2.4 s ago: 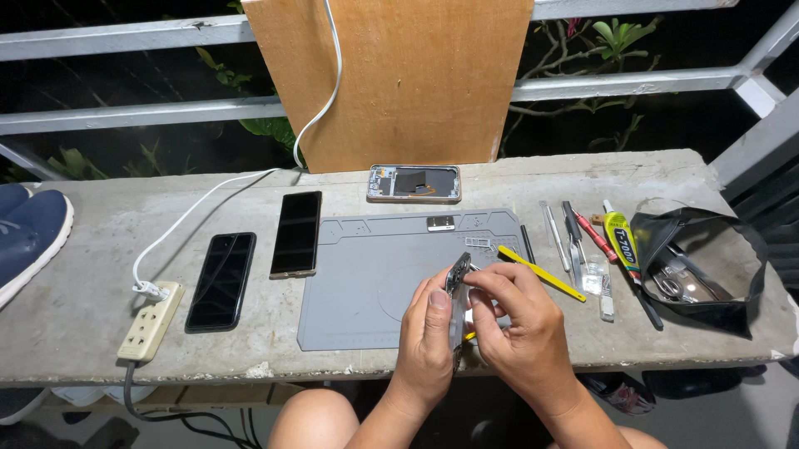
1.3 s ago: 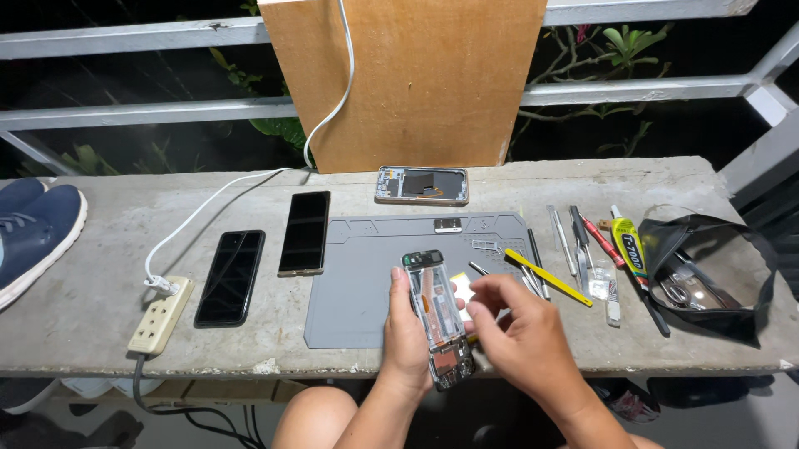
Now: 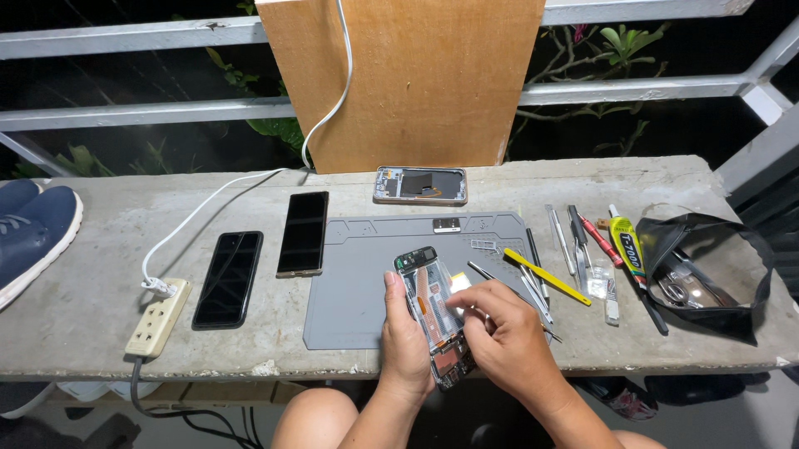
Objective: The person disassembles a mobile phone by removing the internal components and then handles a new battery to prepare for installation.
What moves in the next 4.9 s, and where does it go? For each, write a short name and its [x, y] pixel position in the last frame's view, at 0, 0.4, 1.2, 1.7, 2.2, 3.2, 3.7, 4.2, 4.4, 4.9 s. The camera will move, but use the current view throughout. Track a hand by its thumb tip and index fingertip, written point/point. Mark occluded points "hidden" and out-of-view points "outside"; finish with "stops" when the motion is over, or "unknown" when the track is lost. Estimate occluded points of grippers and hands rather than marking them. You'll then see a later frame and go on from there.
opened smartphone with black screen: [436, 317] [445, 317] [427, 305] [451, 308] [408, 304] [386, 294] [425, 293] [436, 302] [434, 300] [442, 306]
left hand: [387, 276]/[442, 272] [399, 281]/[458, 276] [368, 273]/[428, 252] [405, 303]/[416, 249] [365, 337]/[385, 281] [344, 277]/[350, 260] [384, 276]/[394, 259] [423, 321]/[422, 259] [412, 316]/[423, 256] [428, 313]/[431, 263]
right hand: [475, 316]/[447, 307] [455, 305]/[465, 300] [450, 323]/[453, 328] [470, 299]/[467, 300] [418, 303]/[411, 302] [379, 330]/[364, 324] [424, 325]/[405, 310] [450, 298]/[441, 286] [449, 302]/[439, 288] [459, 303]/[448, 287]

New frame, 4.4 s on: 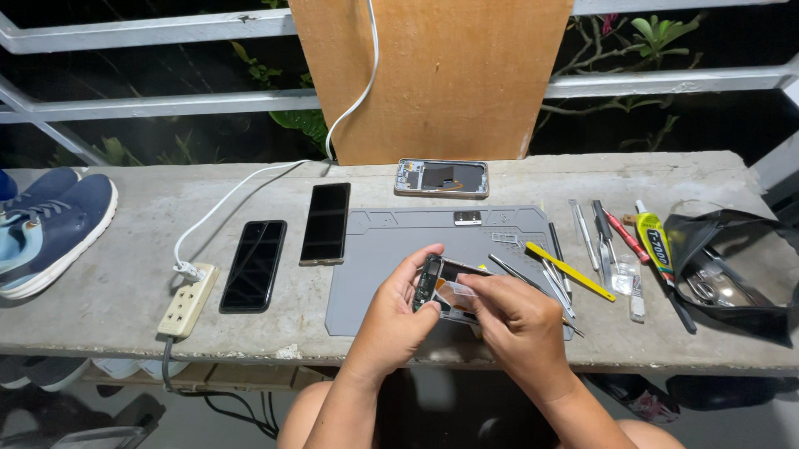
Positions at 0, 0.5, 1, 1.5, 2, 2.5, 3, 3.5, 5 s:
opened smartphone with black screen: [454, 291] [462, 297] [455, 302] [437, 282] [438, 280] [440, 279] [459, 288] stops
left hand: [431, 306]/[443, 247] [448, 304]/[452, 254] [424, 317]/[431, 258] [395, 310]/[389, 250] [392, 317]/[383, 250] [419, 302]/[394, 260] [431, 316]/[409, 269] [431, 321]/[413, 269] [430, 329]/[414, 275]
right hand: [469, 293]/[460, 279] [479, 294]/[468, 278] [461, 313]/[452, 299] [436, 333]/[419, 326] [430, 335]/[417, 335] [428, 339]/[429, 337] [516, 286]/[508, 275] [506, 291]/[493, 279] [510, 294]/[495, 278]

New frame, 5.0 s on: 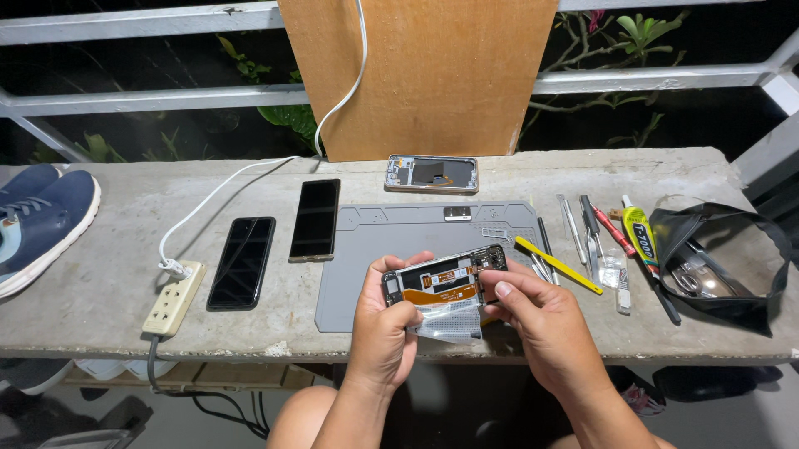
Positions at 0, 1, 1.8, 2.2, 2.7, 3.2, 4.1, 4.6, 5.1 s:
opened smartphone with black screen: [446, 282] [455, 285] [465, 291] [471, 294] [463, 292] [465, 293] [450, 281] [476, 286] [463, 281]
left hand: [418, 324]/[402, 270] [434, 331]/[423, 284] [449, 339]/[445, 302] [454, 340]/[452, 306] [448, 336]/[436, 294] [451, 338]/[441, 297] [429, 323]/[418, 286] [441, 321]/[414, 286] [436, 314]/[406, 282]
right hand: [498, 288]/[483, 272] [497, 283]/[482, 267] [489, 288]/[495, 271] [490, 284]/[501, 283] [485, 288]/[485, 282] [487, 285]/[490, 272] [486, 305]/[483, 303] [430, 352]/[424, 334] [429, 354]/[418, 333]

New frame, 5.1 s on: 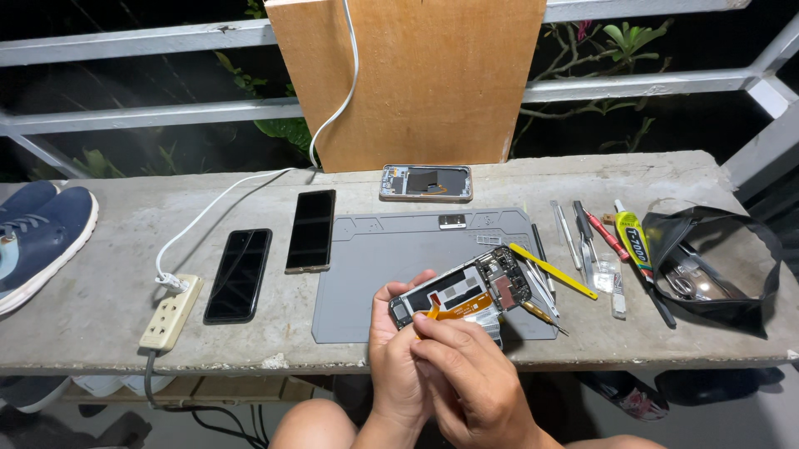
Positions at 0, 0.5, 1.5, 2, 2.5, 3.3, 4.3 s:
opened smartphone with black screen: [459, 291] [453, 288] [471, 275] [452, 289] [448, 289] [423, 274] [454, 281]
left hand: [433, 324]/[402, 293] [424, 330]/[394, 289] [415, 265]/[473, 265] [420, 277]/[464, 282] [421, 273]/[473, 277] [446, 288]/[405, 236] [468, 305]/[445, 251]
right hand: [425, 366]/[414, 344] [446, 353]/[431, 331] [522, 247]/[516, 227] [483, 243]/[473, 225] [494, 246]/[492, 227] [476, 275]/[476, 248] [468, 291]/[467, 274]

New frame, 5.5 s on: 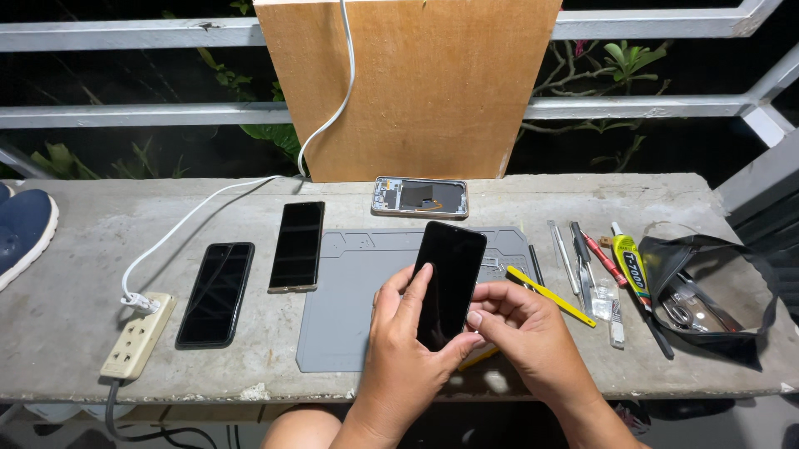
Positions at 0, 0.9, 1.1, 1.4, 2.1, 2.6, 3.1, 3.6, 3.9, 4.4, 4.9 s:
opened smartphone with black screen: [447, 286] [450, 289] [452, 290] [458, 283] [427, 272] [432, 273] [434, 276] [468, 297] stops
left hand: [476, 334]/[426, 266] [472, 335]/[426, 268] [487, 342]/[424, 267] [481, 338]/[428, 262] [447, 306]/[385, 260] [447, 316]/[387, 266] [452, 321]/[391, 262] [482, 351]/[436, 270] stops
right hand: [469, 318]/[467, 297] [471, 317]/[469, 301] [475, 310]/[473, 293] [480, 308]/[479, 292] [484, 345]/[438, 304] [499, 333]/[446, 319] [501, 331]/[466, 296] [500, 304]/[502, 262] [494, 309]/[498, 262] [490, 315]/[495, 263] [495, 305]/[496, 271]

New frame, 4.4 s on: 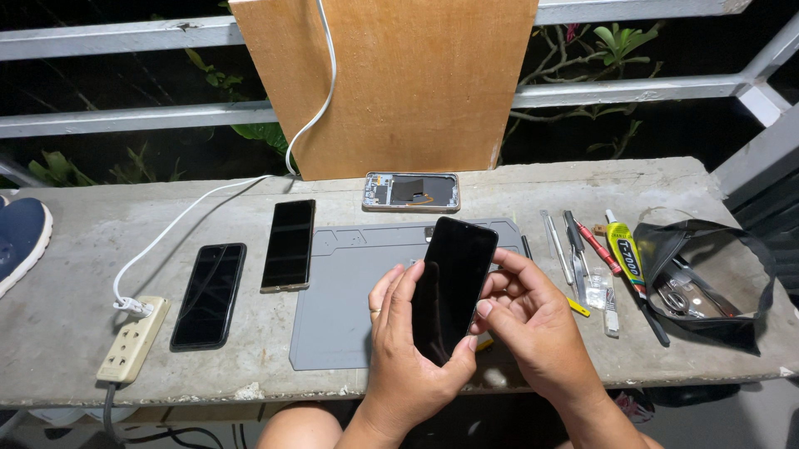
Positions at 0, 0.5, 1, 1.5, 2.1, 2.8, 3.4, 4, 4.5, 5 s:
opened smartphone with black screen: [451, 289] [452, 292] [417, 282] [409, 273] [402, 271] [399, 270] [405, 276] [410, 277] [416, 280] [427, 281]
black-handled craft knife: [526, 247] [526, 247] [526, 247] [526, 247] [526, 247] [526, 247] [526, 247] [534, 260] [533, 253] [533, 280]
yellow plastic tool: [577, 307] [577, 307] [577, 307] [577, 307] [577, 307] [575, 274] [587, 273] [564, 272] stops
left hand: [468, 338]/[418, 268] [469, 342]/[422, 269] [430, 324]/[391, 263] [420, 318]/[387, 258] [416, 315]/[378, 256] [414, 314]/[377, 257] [421, 318]/[383, 261] [426, 319]/[387, 261] [434, 322]/[394, 260] [445, 324]/[404, 263]
right hand: [479, 308]/[483, 255] [484, 297]/[484, 263] [485, 289]/[476, 275] [612, 256]/[601, 244] [587, 269]/[577, 257] [558, 272]/[550, 263] [540, 276]/[536, 270] [538, 281]/[543, 266] [527, 276]/[514, 263] [510, 288]/[518, 275]

